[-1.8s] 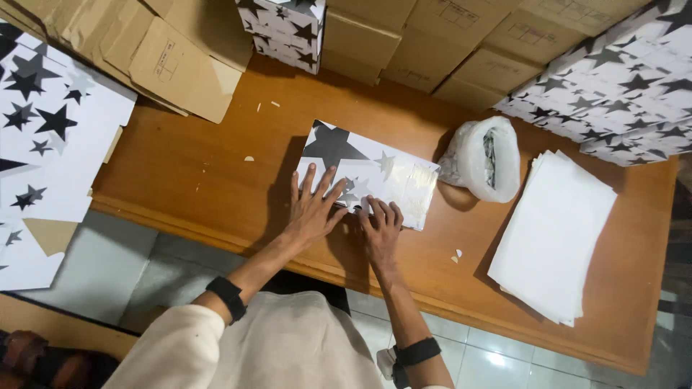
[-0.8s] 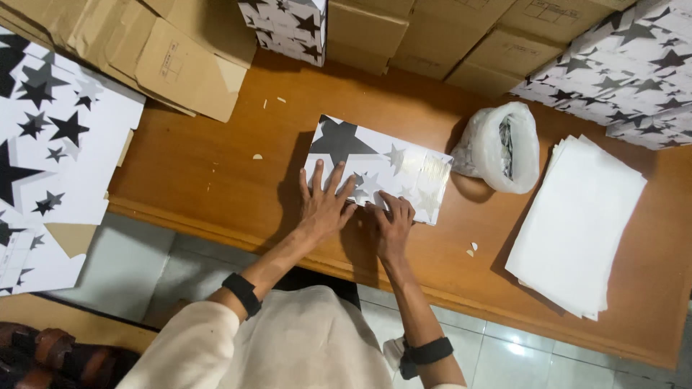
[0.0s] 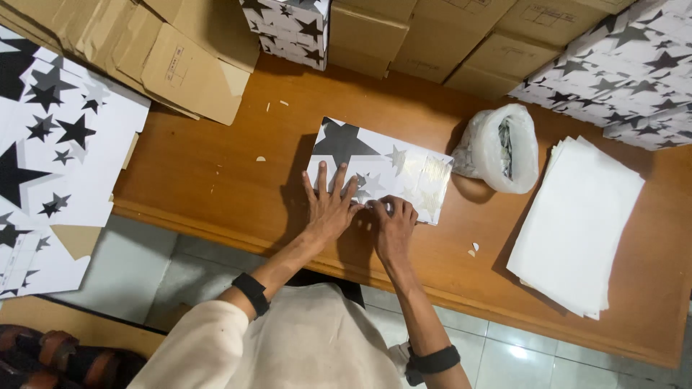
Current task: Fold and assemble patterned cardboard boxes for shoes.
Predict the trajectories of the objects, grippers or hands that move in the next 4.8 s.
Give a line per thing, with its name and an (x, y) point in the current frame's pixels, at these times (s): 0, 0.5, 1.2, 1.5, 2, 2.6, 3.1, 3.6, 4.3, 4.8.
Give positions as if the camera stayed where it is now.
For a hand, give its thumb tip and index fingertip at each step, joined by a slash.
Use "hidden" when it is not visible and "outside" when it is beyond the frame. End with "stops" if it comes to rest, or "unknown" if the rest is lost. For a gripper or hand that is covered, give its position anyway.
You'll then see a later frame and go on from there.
star-patterned shoe box: (379, 171) (381, 170) (380, 161) (380, 161) (380, 156) (361, 165) stops
left hand: (361, 206)/(353, 177) (363, 211)/(355, 177) (364, 202)/(354, 175) (365, 203)/(344, 165) (361, 195)/(341, 159) (359, 219)/(358, 211) (351, 196)/(351, 197) stops
right hand: (378, 217)/(371, 203) (370, 213)/(373, 202) (375, 207)/(393, 182) (385, 211)/(421, 179) (385, 199)/(421, 178) (401, 172)/(426, 138) (390, 184)/(407, 149) (367, 212)/(392, 155) (367, 211)/(393, 159) (365, 214)/(392, 162)

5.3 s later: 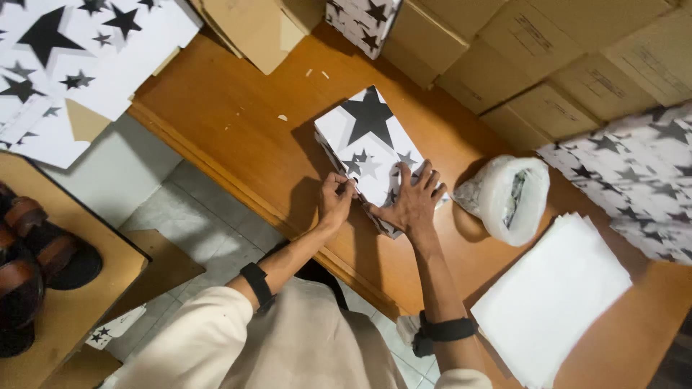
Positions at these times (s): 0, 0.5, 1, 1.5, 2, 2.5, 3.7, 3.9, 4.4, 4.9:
star-patterned shoe box: (377, 160) (373, 159) (373, 162) (368, 160) (375, 158) (398, 167) (390, 141) (384, 143) (319, 160) (244, 130)
left hand: (352, 180)/(348, 184) (355, 181)/(349, 183) (356, 181)/(353, 182) (359, 178)/(353, 181) (360, 177)/(349, 176) (348, 196)/(364, 133) (357, 198)/(375, 134) (357, 190)/(372, 135) (329, 224)/(311, 182) (286, 202)/(269, 163)
right hand: (369, 211)/(401, 166) (367, 212)/(402, 165) (362, 193)/(403, 149) (363, 192)/(399, 149) (362, 191)/(388, 156) (385, 206)/(390, 181) (375, 209)/(416, 171) (384, 202)/(425, 176) (389, 204)/(395, 194) (349, 192)/(365, 169)

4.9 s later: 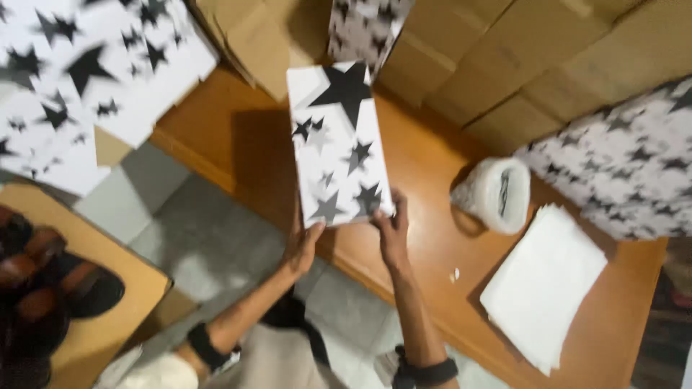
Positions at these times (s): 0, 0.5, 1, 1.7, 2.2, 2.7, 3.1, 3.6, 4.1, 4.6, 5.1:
star-patterned shoe box: (339, 146) outside outside outside stops
star-patterned shoe box: (106, 78) (106, 78) (106, 78) (106, 78) (106, 78) (106, 78) (106, 78) (106, 78) (172, 103) (307, 95) (402, 170)
left hand: (321, 223)/(303, 190) (303, 100)/(301, 77) (358, 59)/(321, 36) outside outside outside outside (151, 112)/(95, 106) (114, 104)/(91, 107) (183, 108)/(189, 101) (342, 169)/(356, 171)
right hand: (375, 211)/(386, 192) (357, 139)/(380, 112) (356, 71)/(374, 59) (387, 75)/(405, 75) (438, 82)/(480, 88) (460, 7)/outside (379, 51)/(406, 15) (281, 166)/(269, 158) (205, 147)/(200, 120) (353, 127)/(338, 116) (446, 226)/(441, 217)

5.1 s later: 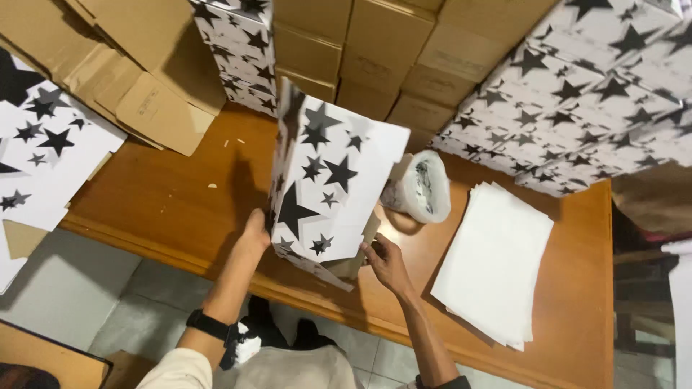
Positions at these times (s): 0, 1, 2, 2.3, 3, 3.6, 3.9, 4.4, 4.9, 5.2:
star-patterned shoe box: (330, 189) (306, 199) (298, 210) (299, 204) (294, 218) (297, 213) (303, 207) (306, 207) (338, 189) (346, 200)
left hand: (265, 207)/(282, 204) (337, 197)/(316, 164) (290, 228)/(310, 205) (284, 233)/(309, 204) (274, 214)/(236, 182) (260, 203)/(235, 176) (251, 214)/(230, 173) (239, 193)/(219, 185) (290, 224)/(269, 193) (275, 197)/(264, 189)
right hand: (363, 244)/(360, 235) (339, 233)/(349, 196) (340, 236)/(353, 217) (339, 228)/(346, 225) (324, 230)/(355, 181) (359, 242)/(365, 209) (349, 232)/(376, 212) (369, 218)/(370, 217) (367, 211)/(396, 184) (287, 260)/(296, 218)

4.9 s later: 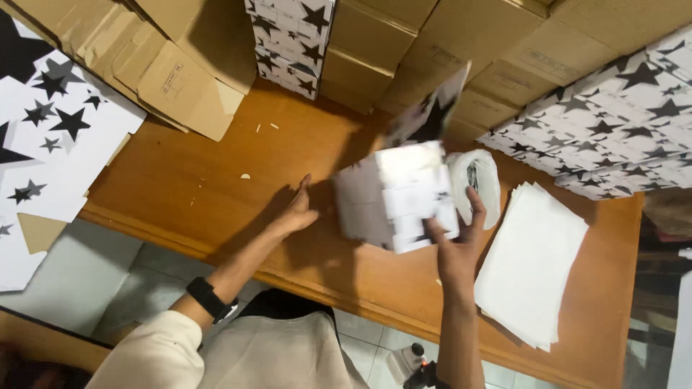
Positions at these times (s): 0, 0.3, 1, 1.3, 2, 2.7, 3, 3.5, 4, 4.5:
star-patterned shoe box: (398, 192) (393, 198) (383, 181) stops
white tissue paper sheet: (532, 265) (532, 265) (532, 265) (529, 263) (526, 275) (524, 258) (429, 207) (395, 207) (381, 176) (375, 183)
left hand: (327, 216)/(305, 181) (321, 191)/(303, 179) (439, 291)/(435, 268) (458, 284)/(448, 271) (458, 295)/(460, 264) (474, 262)/(454, 243) (379, 215)/(375, 207) (341, 208)/(325, 175) (358, 187)/(359, 164) (318, 182)/(300, 157)
right hand: (432, 221)/(463, 191) (338, 263)/(351, 221) (494, 320)/(523, 322) (492, 323)/(513, 320) (529, 295)/(521, 297) (536, 284)/(524, 272) (453, 224)/(449, 211) (420, 209)/(433, 180) (422, 194)/(425, 180) (426, 195)/(428, 186)

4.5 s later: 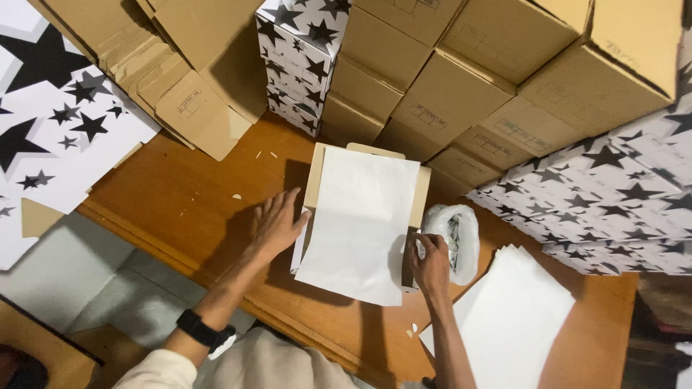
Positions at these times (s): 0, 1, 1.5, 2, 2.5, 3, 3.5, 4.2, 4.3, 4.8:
star-patterned shoe box: (362, 219) (362, 219) (362, 219) (362, 219) (365, 234) (367, 229) (368, 224) (354, 239) (359, 240) (342, 240)
white tissue paper sheet: (359, 226) (361, 248) (359, 245) (357, 248) (357, 248) (357, 248) (357, 248) (357, 248) hidden hidden
left hand: (308, 215)/(295, 188) (356, 250)/(363, 223) (344, 224)/(345, 187) (328, 226)/(330, 210) (314, 251)/(314, 245) (316, 224)/(304, 194) (308, 258)/(295, 245) (289, 191)/(303, 179) (319, 249)/(307, 227) (312, 263)/(301, 225)
right hand: (411, 244)/(415, 234) (458, 249)/(452, 241) (463, 249)/(467, 248) (469, 249)/(476, 243) (406, 251)/(409, 247) (411, 237)/(430, 206) (401, 277)/(409, 273) (482, 227)/(455, 215) (425, 262)/(427, 252) (362, 282)/(382, 268)

